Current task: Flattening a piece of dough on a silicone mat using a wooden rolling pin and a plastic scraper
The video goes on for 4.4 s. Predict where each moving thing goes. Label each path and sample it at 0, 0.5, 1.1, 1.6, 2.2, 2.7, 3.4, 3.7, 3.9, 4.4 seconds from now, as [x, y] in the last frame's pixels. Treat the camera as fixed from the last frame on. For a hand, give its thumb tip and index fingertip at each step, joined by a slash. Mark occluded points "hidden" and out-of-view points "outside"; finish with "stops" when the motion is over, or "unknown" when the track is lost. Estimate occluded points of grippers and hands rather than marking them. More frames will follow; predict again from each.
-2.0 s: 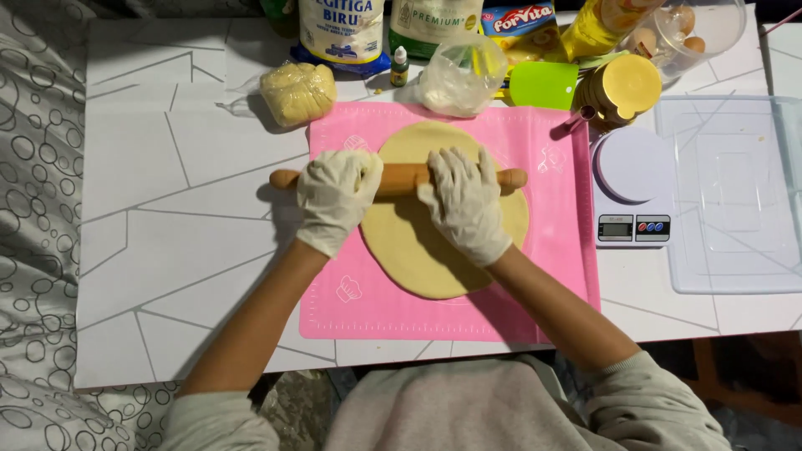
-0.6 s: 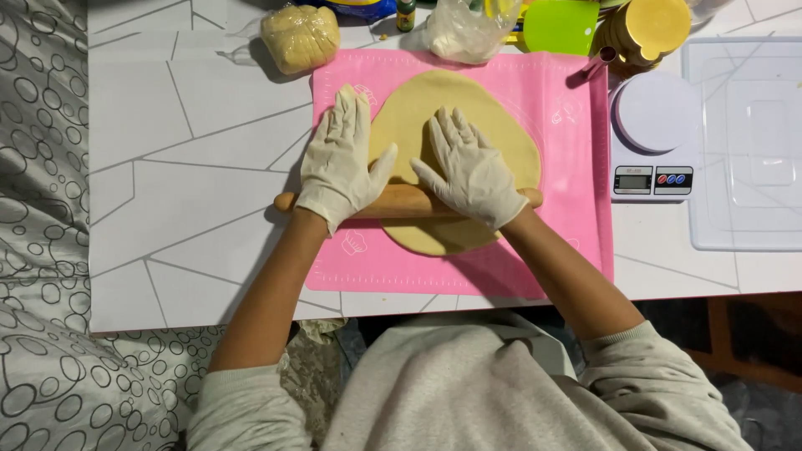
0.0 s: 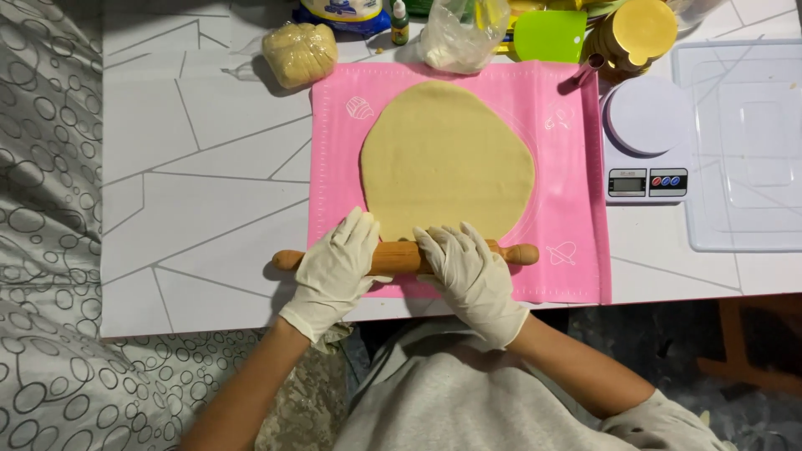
wooden rolling pin: [405, 257] [444, 102] [444, 83] [443, 108] [442, 132] [442, 179] [441, 241] [443, 243] [444, 215] [446, 270]
left hand: [377, 284]/[378, 223] [418, 133]/[416, 67] [429, 25]/[402, 39] [430, 99]/[417, 62] [428, 99]/[412, 56] [421, 137]/[411, 128] [440, 250]/[420, 196] [436, 243]/[420, 194] [433, 186]/[413, 142] [448, 303]/[420, 242]
right hand: [419, 273]/[415, 228] [464, 129]/[463, 81] [463, 59]/[479, 74] [460, 117]/[459, 83] [453, 109]/[461, 74] [470, 146]/[479, 138] [457, 251]/[468, 205] [461, 240]/[466, 199] [454, 191]/[462, 153] [462, 289]/[471, 251]

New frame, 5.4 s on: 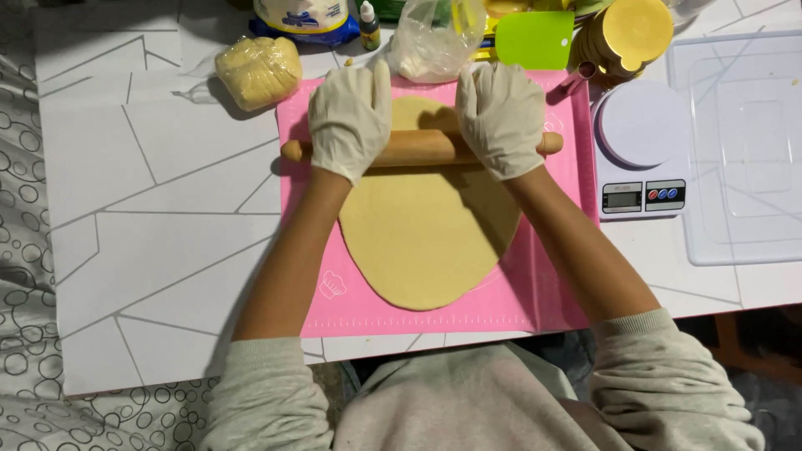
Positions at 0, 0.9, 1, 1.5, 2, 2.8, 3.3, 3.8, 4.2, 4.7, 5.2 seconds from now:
wooden rolling pin: [422, 148] [425, 145] [422, 129] [419, 118] [418, 109] [425, 238] [424, 284] [427, 297] [429, 305] [380, 243] [366, 184]
left hand: [381, 79]/[371, 83] [396, 113]/[376, 136] [381, 70]/[364, 104] [375, 75]/[368, 92] [375, 38]/[361, 71] [414, 200]/[386, 150] [410, 239]/[375, 188] [418, 264]/[387, 210] [429, 295]/[398, 233] [384, 271]/[353, 230] [331, 138]/[302, 164]
right hand: [469, 75]/[486, 107] [463, 127]/[480, 146] [458, 99]/[475, 118] [461, 83]/[478, 110] [452, 81]/[467, 95] [435, 215]/[458, 165] [452, 255]/[464, 207] [449, 278]/[460, 228] [444, 306]/[452, 242] [412, 270]/[399, 214] [393, 162]/[411, 147]

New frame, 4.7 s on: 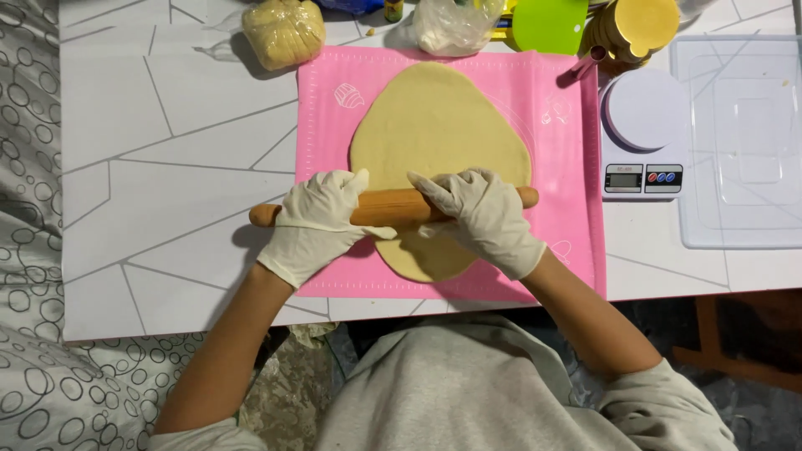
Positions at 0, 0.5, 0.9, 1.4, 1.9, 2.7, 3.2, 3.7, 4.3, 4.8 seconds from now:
wooden rolling pin: [395, 207] [384, 148] [387, 137] [383, 109] [381, 118] [377, 130] [383, 185] [383, 215] [384, 273] [444, 200]
left hand: [399, 230]/[370, 193] [357, 97]/[326, 121] [355, 84]/[331, 110] [352, 44]/[338, 71] [359, 70]/[346, 99] [342, 101]/[338, 104] [364, 163]/[348, 123] [361, 157]/[350, 120] [377, 287]/[359, 226] [419, 224]/[418, 166]
right hand: [423, 237]/[414, 180] [410, 130]/[428, 118] [409, 117]/[435, 124] [396, 63]/[415, 73] [396, 93]/[408, 105] [386, 134]/[395, 90] [392, 186]/[410, 131] [402, 172]/[411, 132] [402, 288]/[409, 233] [470, 223]/[468, 176]

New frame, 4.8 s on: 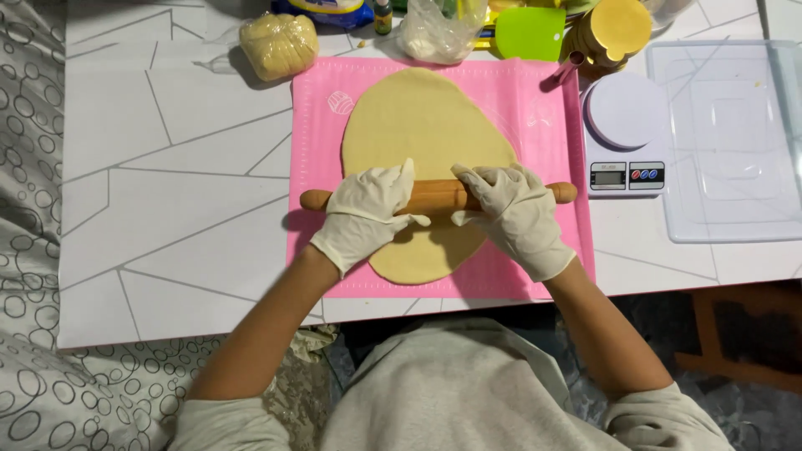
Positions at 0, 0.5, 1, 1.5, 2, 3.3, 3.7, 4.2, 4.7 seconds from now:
wooden rolling pin: [437, 197] [443, 132] [449, 161] [444, 92] [447, 115] [439, 184] [438, 230] [438, 227] [440, 267]
left hand: [413, 221]/[411, 164] [431, 81]/[395, 41] [440, 174]/[422, 127] [435, 39]/[408, 51] [424, 80]/[404, 80] [411, 102]/[398, 77] [432, 214]/[406, 157] [422, 190]/[394, 147] [432, 278]/[409, 229]
right hand: [463, 220]/[459, 174] [497, 94]/[495, 100] [487, 163]/[487, 144] [486, 47]/[500, 62] [488, 98]/[498, 114] [450, 128]/[467, 107] [441, 223]/[461, 172] [445, 198]/[461, 161] [457, 275]/[463, 235]

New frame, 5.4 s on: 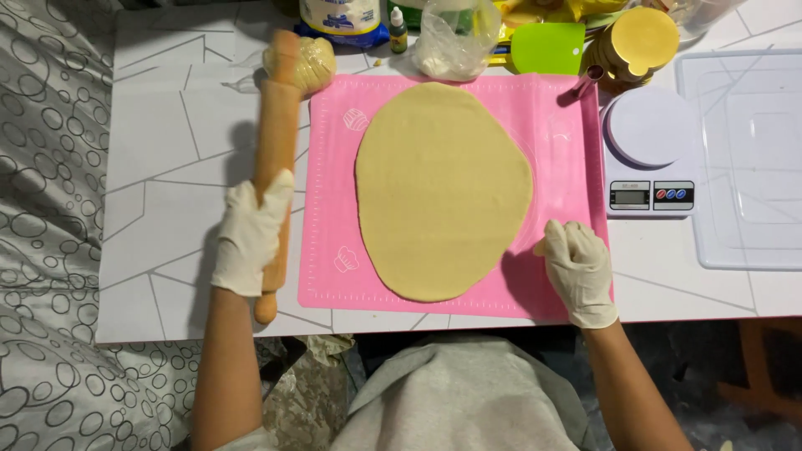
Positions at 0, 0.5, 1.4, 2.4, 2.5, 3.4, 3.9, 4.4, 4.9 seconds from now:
wooden rolling pin: [276, 175] [252, 153] stops
green plastic scraper: [548, 48] [548, 48] [548, 48] [548, 48] [548, 48] [522, 58] [469, 90] [435, 89] [377, 89]
left hand: [295, 180]/[271, 194] [272, 128]/[247, 159] [423, 158]/[420, 131] [517, 180]/[506, 139] [484, 164]/[471, 124] [349, 87]/[369, 74] [337, 70]/[359, 65] [336, 71]/[352, 62] [316, 73]/[330, 53]
right hand: [548, 225]/[553, 255] [530, 232]/[528, 253] [532, 227]/[527, 247] [524, 232]/[529, 255] [525, 230]/[536, 255] [545, 46]/[549, 73] [491, 97]/[487, 85] [453, 99]/[445, 75] [396, 90]/[382, 64]

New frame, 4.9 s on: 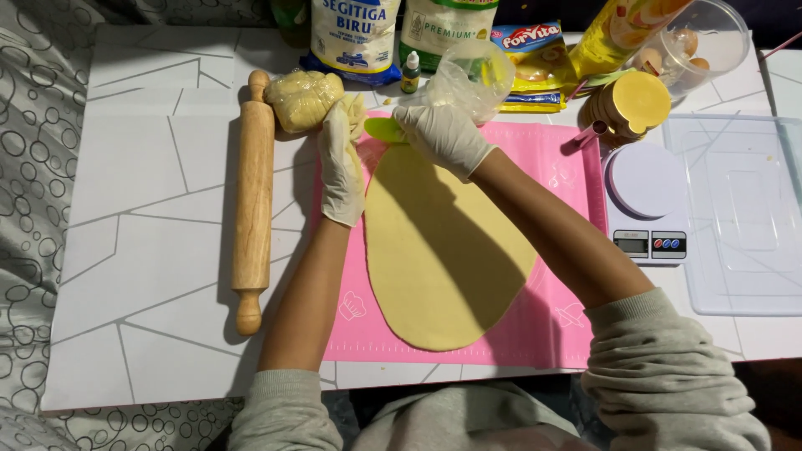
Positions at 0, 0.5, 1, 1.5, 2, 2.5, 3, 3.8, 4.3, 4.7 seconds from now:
green plastic scraper: [387, 129] [479, 113] [493, 134] [482, 137] [419, 134] [376, 95] [501, 126] [558, 149] stops
small strip of dough: hidden [438, 135] [438, 135] [438, 135] [438, 135] [438, 135] [438, 135] [478, 139] [499, 193] [498, 211]
left hand: [336, 115]/[348, 95] [338, 109]/[353, 92] [343, 111]/[356, 92] [342, 113]/[354, 94] [336, 114]/[347, 94] [381, 133]/[334, 115] [355, 108]/[352, 97] [477, 141]/[461, 137] [477, 184]/[499, 189] [459, 194]/[503, 208]
right hand: [406, 132]/[394, 105] [490, 118]/[493, 116] [507, 141]/[507, 135] [498, 148]/[499, 140] [438, 144]/[434, 128] [387, 100]/[393, 100] [517, 130]/[517, 124] [619, 149]/[610, 142] [672, 256]/[660, 239] [671, 254]/[661, 247]

